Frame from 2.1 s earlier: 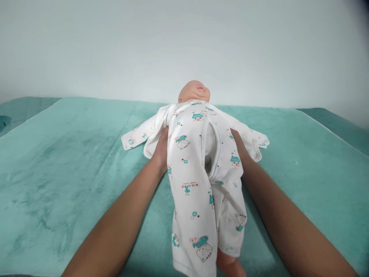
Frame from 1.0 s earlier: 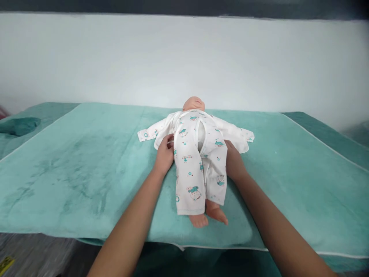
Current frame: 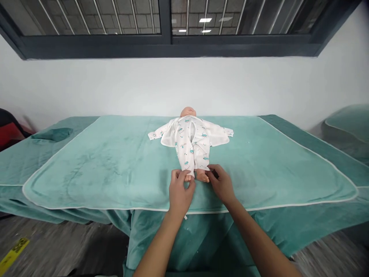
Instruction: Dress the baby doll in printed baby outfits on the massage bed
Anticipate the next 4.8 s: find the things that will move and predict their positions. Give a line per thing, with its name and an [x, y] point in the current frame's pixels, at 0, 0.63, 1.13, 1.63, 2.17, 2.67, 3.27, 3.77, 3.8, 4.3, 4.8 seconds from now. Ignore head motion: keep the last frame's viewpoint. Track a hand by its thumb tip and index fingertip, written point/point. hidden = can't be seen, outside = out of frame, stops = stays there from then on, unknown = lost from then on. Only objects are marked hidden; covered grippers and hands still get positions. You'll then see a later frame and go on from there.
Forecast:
white printed baby pants: [193, 147] [194, 147] [193, 149] [189, 157] stops
left hand: [191, 179]/[192, 173] [204, 172]/[204, 173] [202, 182]/[204, 183] [177, 153]/[178, 148] [182, 147]/[182, 141] unknown
right hand: [208, 172]/[206, 169] [216, 173]/[212, 174] [218, 179]/[213, 176] [211, 156]/[208, 150] [199, 146]/[198, 144] [199, 156]/[197, 153] [207, 156]/[203, 157] [221, 141]/[225, 140] [220, 140]/[225, 140] [192, 140]/[190, 138] [185, 120]/[183, 120]

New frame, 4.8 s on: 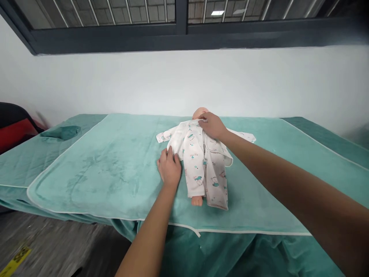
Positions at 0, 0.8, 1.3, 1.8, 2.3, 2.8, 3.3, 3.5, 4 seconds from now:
left hand: [175, 156]/[171, 147] [182, 158]/[179, 146] [187, 161]/[193, 149] [190, 162]/[196, 151] [193, 161]/[203, 154] [205, 158]/[217, 156] [201, 117]/[204, 121] [202, 118]/[203, 120] [203, 117]/[204, 116]

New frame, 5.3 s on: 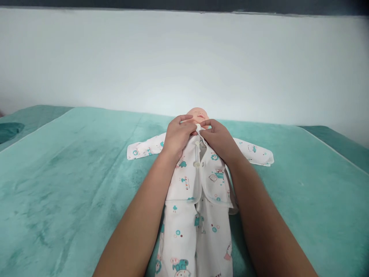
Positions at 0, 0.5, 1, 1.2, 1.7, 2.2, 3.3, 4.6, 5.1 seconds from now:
left hand: [198, 128]/[194, 118] [194, 131]/[195, 121] [188, 132]/[199, 129] [188, 133]/[197, 131] [190, 141]/[197, 141] [198, 147]/[197, 148] [202, 146]/[199, 152] [199, 146]/[197, 145] [201, 168]/[200, 169]
right hand: [202, 134]/[199, 127] [202, 135]/[200, 127] [207, 130]/[203, 129] [208, 130]/[202, 134] [196, 138]/[208, 148] [206, 142]/[206, 148] [203, 149]/[202, 146] [197, 157]/[212, 169] [199, 181]/[211, 182]

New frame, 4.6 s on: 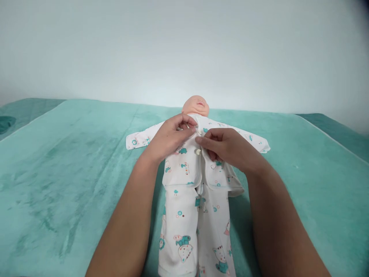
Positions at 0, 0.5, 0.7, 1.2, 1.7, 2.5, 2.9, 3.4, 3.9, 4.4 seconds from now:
left hand: [198, 130]/[196, 130] [200, 152]/[199, 153] [200, 156]/[197, 157] [205, 148]/[201, 150] [204, 150]/[197, 147] [195, 154]/[196, 148] [195, 154]/[195, 148] [198, 152]/[199, 148] [204, 149]/[202, 146] [186, 134]/[204, 138]
right hand: [196, 141]/[211, 153] [198, 165]/[210, 166] [206, 162]/[214, 169] [200, 149]/[205, 157] [202, 143]/[206, 158] [197, 161]/[205, 154] [196, 151]/[203, 157] [198, 149]/[204, 153] [201, 142]/[204, 153] [223, 115]/[225, 130]

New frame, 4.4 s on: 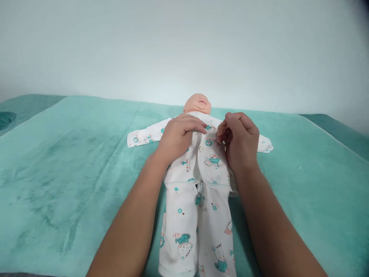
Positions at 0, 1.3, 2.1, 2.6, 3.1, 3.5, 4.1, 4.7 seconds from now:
white printed baby shirt: [198, 149] [195, 154] [198, 144] [199, 147] [205, 170] stops
white printed baby pants: [198, 222] [198, 222] [198, 222] [198, 222] [198, 222] [199, 225] [202, 214] [206, 223]
left hand: [188, 132]/[206, 136] [135, 153]/[130, 140] [128, 136]/[132, 124] [135, 150]/[139, 135] [145, 254]/[162, 220] outside/[184, 264] [185, 275]/[189, 261] [185, 273]/[197, 269]
right hand: [226, 113]/[228, 128] [252, 200]/[242, 187] [255, 142]/[257, 136] [265, 152]/[263, 143] [255, 263]/[251, 231] outside/[221, 255] [245, 276]/[235, 243] outside/[254, 262]

